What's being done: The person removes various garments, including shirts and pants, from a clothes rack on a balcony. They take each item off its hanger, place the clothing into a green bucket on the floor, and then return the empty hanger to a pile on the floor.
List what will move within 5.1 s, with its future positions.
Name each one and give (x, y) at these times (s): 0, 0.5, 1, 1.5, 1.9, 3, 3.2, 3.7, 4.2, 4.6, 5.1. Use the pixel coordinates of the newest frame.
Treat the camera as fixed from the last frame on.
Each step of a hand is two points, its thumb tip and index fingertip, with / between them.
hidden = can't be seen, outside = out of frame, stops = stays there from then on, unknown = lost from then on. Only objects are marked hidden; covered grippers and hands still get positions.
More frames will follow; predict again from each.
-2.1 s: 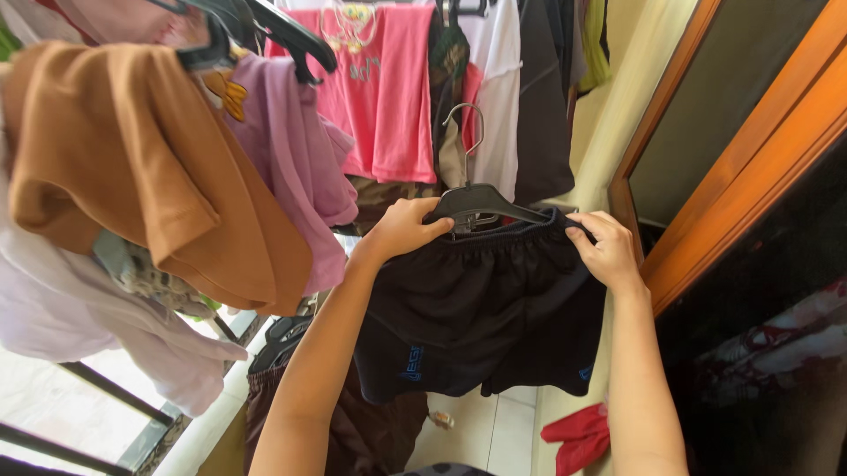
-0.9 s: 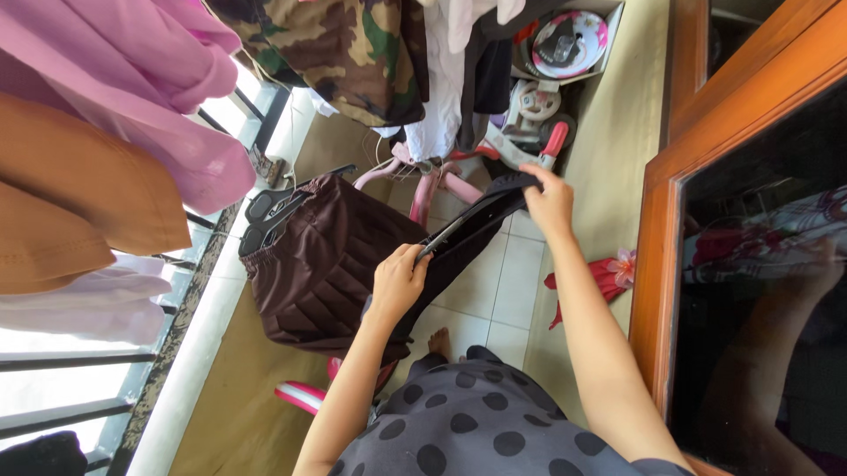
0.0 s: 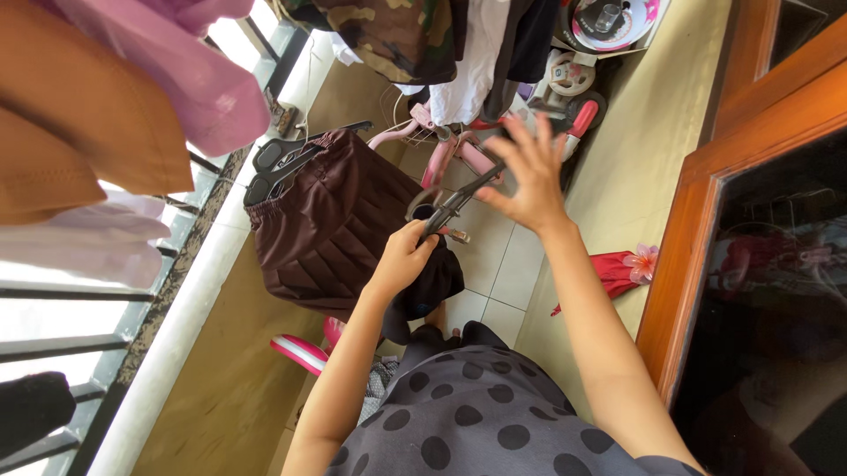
black shorts with blue logo: (430, 275) (401, 259) (387, 285) (346, 323) (342, 388) (356, 395) (351, 400) stops
black plastic hanger: (453, 205) (492, 151) (390, 214) (335, 306) (287, 374) (282, 368) (274, 367) (183, 445) outside outside outside
left hand: (434, 238)/(441, 228) (359, 254)/(352, 238) (356, 311)/(347, 281) (320, 414)/(254, 393) (286, 459)/(278, 446) (323, 461)/(319, 469) (320, 467)/outside outside outside outside outside
right hand: (476, 190)/(497, 148) (522, 156)/(524, 176) (388, 288)/(373, 258) (326, 378)/(314, 364) (301, 439)/(292, 426) (302, 396)/(295, 390) (293, 394)/(286, 388) (206, 464)/(180, 463) outside outside outside

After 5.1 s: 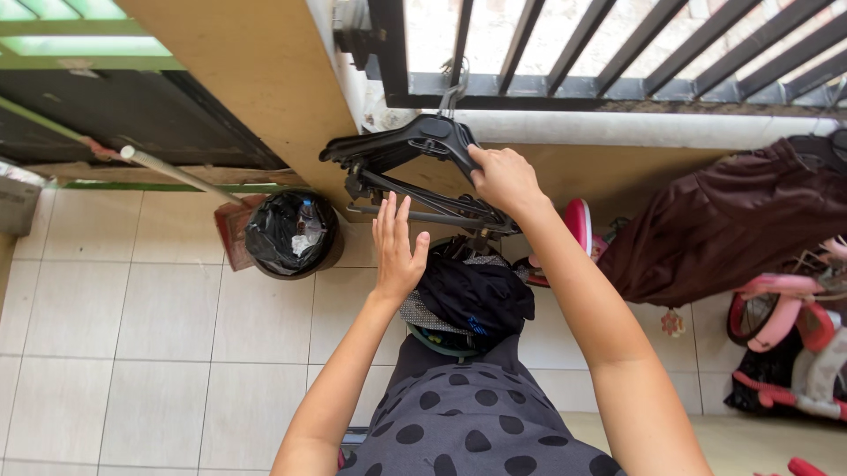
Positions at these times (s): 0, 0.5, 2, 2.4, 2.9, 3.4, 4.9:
black plastic hanger: (437, 132) (413, 126) stops
left hand: (425, 233)/(406, 199) (480, 222)/(466, 180) (845, 312)/outside outside outside outside outside
right hand: (478, 174)/(471, 150) (524, 214)/(534, 178) outside outside outside outside unknown

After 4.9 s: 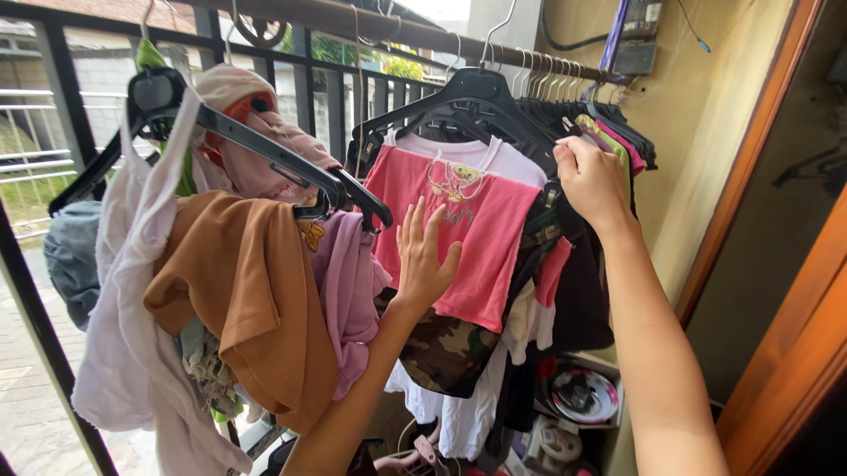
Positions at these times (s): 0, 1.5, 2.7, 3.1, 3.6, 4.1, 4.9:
pink printed top: (457, 231) outside outside outside outside outside outside
camouflage shorts: (450, 344) outside outside outside outside outside hidden
black hanger with clips: (476, 90) (492, 461) outside outside outside outside hidden
left hand: (459, 246)/(443, 206) outside outside outside outside outside unknown
right hand: (560, 145)/(560, 145) (575, 460)/(574, 455) outside outside outside outside outside

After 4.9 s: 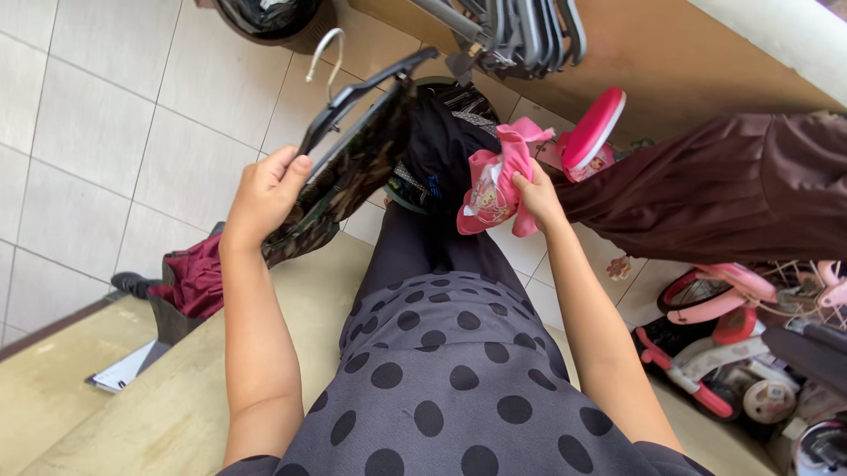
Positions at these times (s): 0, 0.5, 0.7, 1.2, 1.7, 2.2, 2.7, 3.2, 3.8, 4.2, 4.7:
pink printed top: (500, 185) (434, 140) (400, 116) stops
camouflage shorts: (344, 178) (299, 162) (317, 158) (341, 182) (364, 177) (391, 159) (381, 181) (370, 133) (358, 182) (369, 184) (424, 195)
black hanger with clips: (337, 108) (233, 99) (224, 102) (203, 113) (229, 189) (202, 193) (217, 173) (210, 56) (242, 79) (203, 91) (178, 81)
left hand: (307, 156)/(294, 173) (218, 153)/(234, 179) (203, 158)/(224, 183) (164, 166)/(186, 174) (306, 149)/(297, 123) (245, 113)/(231, 97) (293, 109)/(268, 67) (273, 178)/(267, 163) (250, 151)/(267, 159) (219, 139)/(234, 135) (202, 122)/(216, 114)
right hand: (513, 174)/(512, 157) (491, 153)/(504, 132) (450, 143)/(455, 119) (362, 86)/(360, 88) (338, 130)/(337, 128) (405, 102)/(397, 108) (319, 141)/(330, 142) (279, 47)/(285, 69) (294, 162)/(273, 125) (321, 199)/(333, 187) (398, 170)/(406, 175)

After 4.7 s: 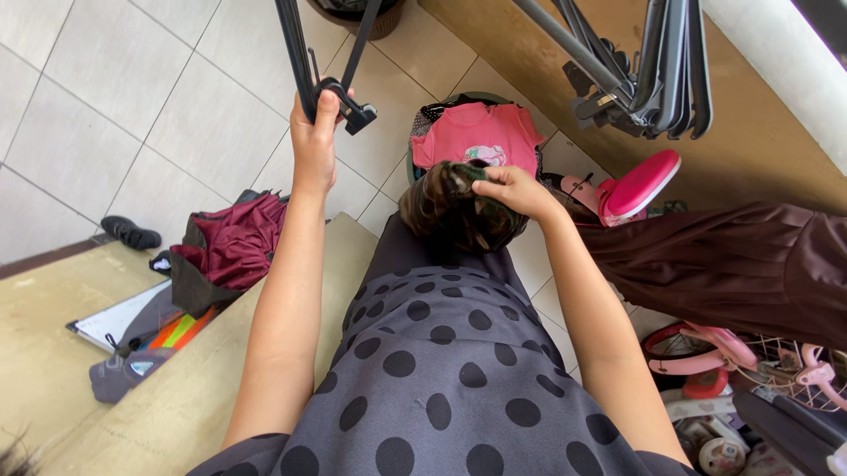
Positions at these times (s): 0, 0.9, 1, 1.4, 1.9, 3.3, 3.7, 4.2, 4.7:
camouflage shorts: (461, 208) (482, 190) (482, 190) (482, 190) (482, 190) (482, 190) (482, 190) (482, 190) hidden
black hanger with clips: (298, 40) outside outside outside outside outside outside outside hidden
left hand: (327, 92)/(335, 86) (403, 61)/(411, 54) (409, 57)/(418, 55) (466, 38)/(468, 49) outside (770, 153)/(839, 90) outside outside outside
right hand: (476, 186)/(480, 192) (610, 150)/(625, 132) (683, 131)/(726, 106) (789, 108)/(840, 93) (823, 123)/(811, 127) (822, 250)/outside outside outside outside

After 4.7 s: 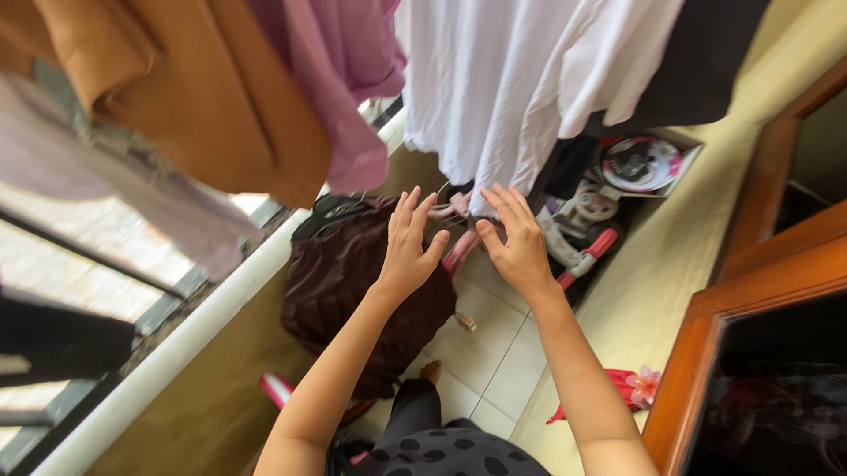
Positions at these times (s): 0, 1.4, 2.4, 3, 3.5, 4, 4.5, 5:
white T-shirt: (516, 79) (516, 79) outside (625, 21) (572, 205) (512, 281) (482, 304) (461, 339)
black hanger with crossbar: hidden outside outside outside outside (562, 161) (509, 274) (429, 367)
left hand: (445, 234)/(433, 195) outside outside outside (557, 53)/(539, 33) (508, 208)/(488, 208) (465, 317)/(450, 317) (396, 409)/(393, 392)
right hand: (479, 221)/(486, 190) outside outside outside (778, 57)/(779, 25) (660, 192)/(653, 171) (592, 252)/(639, 223) (562, 313)/(578, 282)

